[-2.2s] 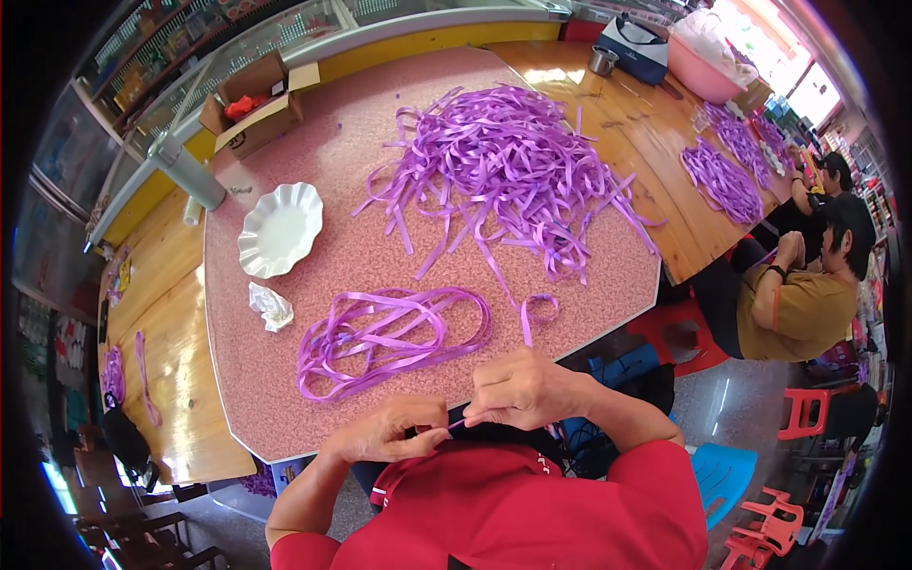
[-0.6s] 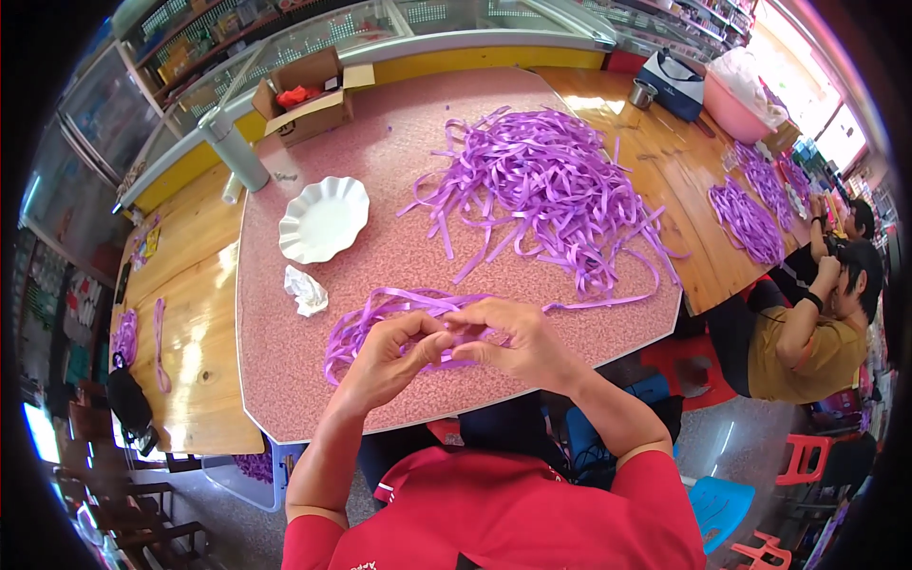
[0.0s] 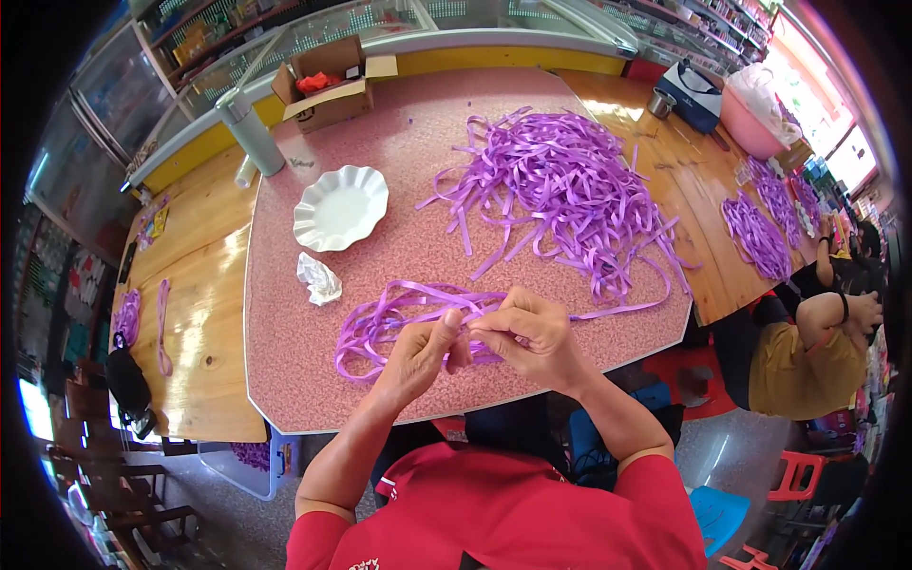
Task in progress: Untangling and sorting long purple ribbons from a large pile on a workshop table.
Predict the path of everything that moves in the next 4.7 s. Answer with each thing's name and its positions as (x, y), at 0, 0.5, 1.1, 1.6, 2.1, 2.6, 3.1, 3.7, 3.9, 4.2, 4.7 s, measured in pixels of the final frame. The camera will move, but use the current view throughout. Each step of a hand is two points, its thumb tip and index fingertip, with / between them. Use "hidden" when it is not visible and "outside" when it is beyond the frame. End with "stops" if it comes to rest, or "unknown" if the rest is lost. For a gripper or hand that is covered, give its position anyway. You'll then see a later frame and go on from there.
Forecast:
left hand: (447, 312)/(462, 351) (459, 324)/(454, 345) (457, 323)/(465, 350) (460, 341)/(458, 344) (471, 334)/(462, 329) (474, 339)/(465, 332) (454, 316)/(466, 318) (470, 320)/(469, 315) (475, 320)/(473, 316) (478, 326)/(474, 321) (472, 320)/(471, 312)
right hand: (481, 334)/(478, 324) (474, 339)/(464, 338) (477, 341)/(476, 331) (491, 322)/(483, 312) (482, 328)/(475, 324) (483, 327)/(473, 330) (486, 332)/(480, 318) (488, 320)/(486, 316) (490, 317)/(487, 319) (489, 313)/(485, 320) (496, 304)/(490, 314)

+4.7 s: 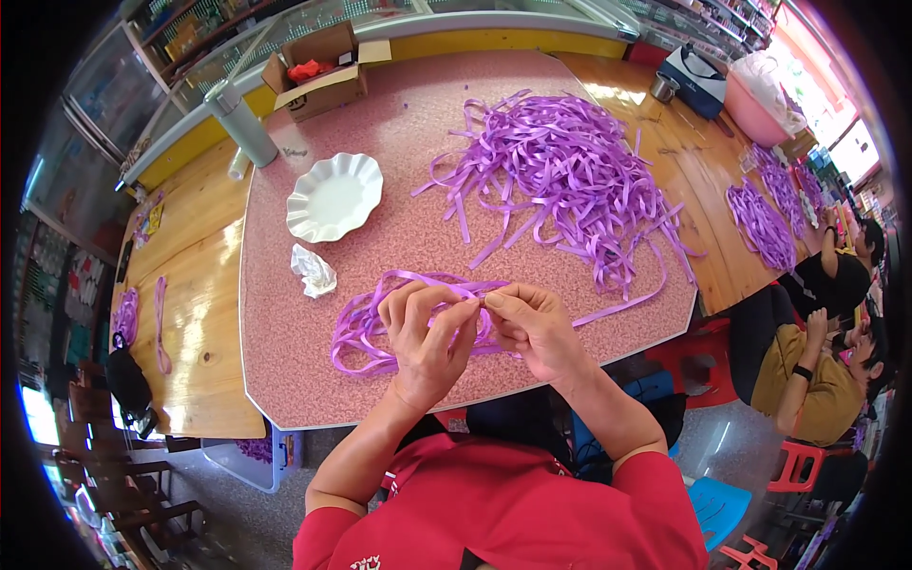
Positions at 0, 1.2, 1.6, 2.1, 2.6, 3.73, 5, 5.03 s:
long purple ribbon: (576, 323) (571, 332) (574, 331) (576, 330) (582, 325) (539, 356) (530, 359) (530, 359)
left hand: (471, 312)/(469, 304) (473, 311)/(464, 307) (479, 311)/(467, 304) (474, 309)/(476, 298) (475, 316)/(471, 307) (493, 329)/(485, 324) (499, 332)/(494, 318) (499, 333)/(494, 318)
right hand: (496, 295)/(490, 306) (487, 308)/(484, 305) (492, 302)/(488, 307) (495, 294)/(494, 306) (491, 316)/(488, 304) (509, 327)/(500, 316) (515, 323)/(512, 316) (515, 324)/(512, 317)

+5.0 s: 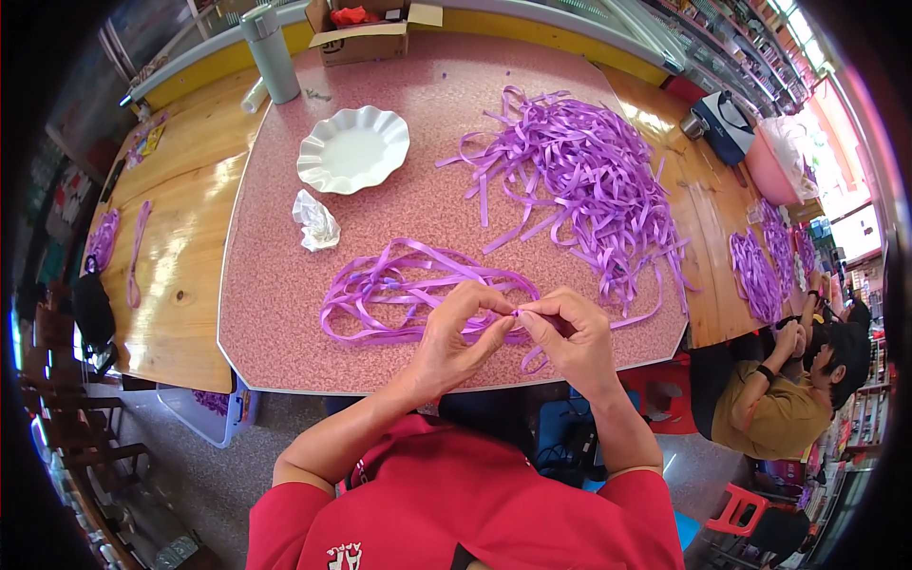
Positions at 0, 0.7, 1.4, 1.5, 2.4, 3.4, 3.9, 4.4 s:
long purple ribbon: (534, 356) (528, 359) (529, 358) (530, 359) (535, 360) (534, 357) (551, 333) (550, 339)
left hand: (508, 324)/(505, 309) (507, 320)/(503, 314) (513, 322)/(507, 305) (516, 333)/(511, 318) (489, 348)/(480, 328) (391, 335)/(384, 354) (523, 332)/(528, 316) (549, 328)/(537, 331)
right hand: (526, 318)/(524, 310) (521, 322)/(521, 310) (527, 325)/(526, 316) (526, 328)/(527, 322) (524, 336)/(530, 334) (537, 333)/(544, 316) (559, 343)/(567, 327) (561, 341)/(571, 325)

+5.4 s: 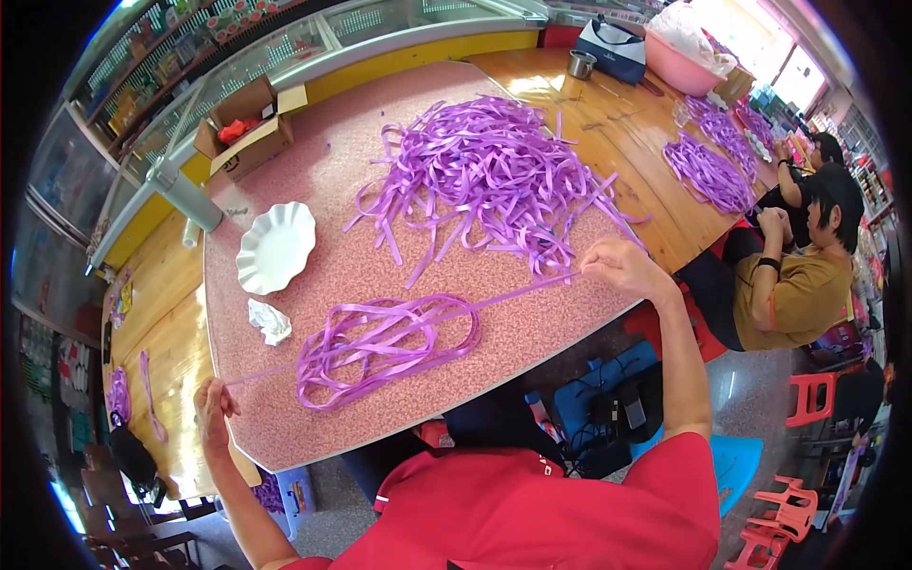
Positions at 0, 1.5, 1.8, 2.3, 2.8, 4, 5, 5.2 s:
long purple ribbon: (449, 313) (431, 334) (443, 304) (426, 314) (450, 337) stops
left hand: (216, 377)/(223, 393) (473, 321)/(505, 290) (338, 312)/(360, 293) (271, 331)/(290, 311) (437, 348)/(450, 361) (429, 344)/(434, 332) stops
right hand: (586, 275)/(586, 272) (514, 339)/(515, 317) (649, 279)/(643, 267) (686, 257)/(679, 253) (449, 342)/(438, 331) stops

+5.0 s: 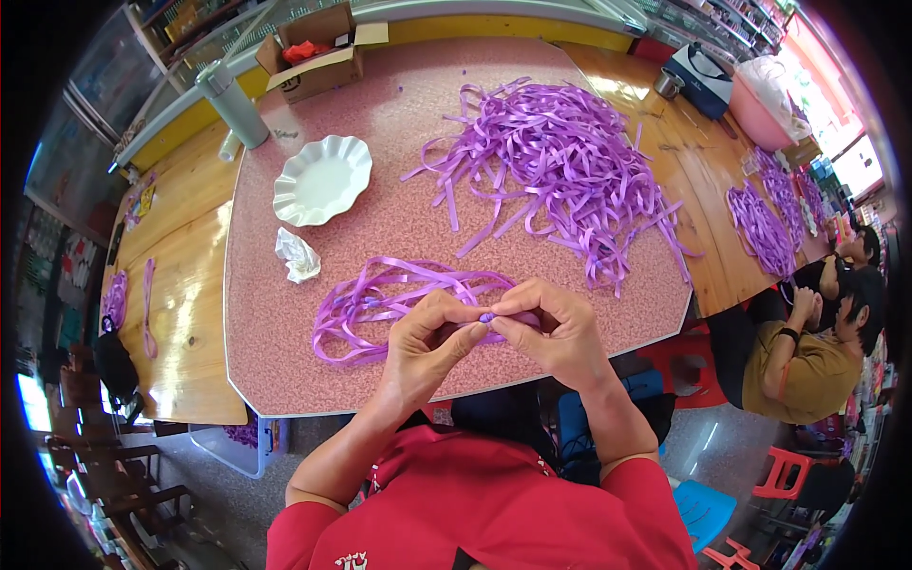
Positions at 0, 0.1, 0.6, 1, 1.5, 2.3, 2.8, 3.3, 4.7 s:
long purple ribbon: (487, 319) (488, 319) (486, 321) (493, 323) (502, 310) (499, 314) (437, 326) hidden hidden
long purple ribbon: hidden hidden hidden hidden hidden hidden hidden (615, 229) (523, 280)
left hand: (482, 331)/(485, 318) (483, 330)/(485, 318) (480, 332)/(477, 320) (483, 331)/(483, 321) (492, 320)/(490, 312) (495, 325)/(492, 309) (335, 331)/(318, 304) outside (505, 289)/(511, 268)
right hand: (499, 325)/(498, 312) (500, 326)/(499, 315) (496, 332)/(494, 322) (505, 329)/(500, 318) (506, 314)/(499, 303) (507, 319)/(504, 304) (563, 214)/(607, 129) (616, 228)/(617, 217) (537, 298)/(528, 285)

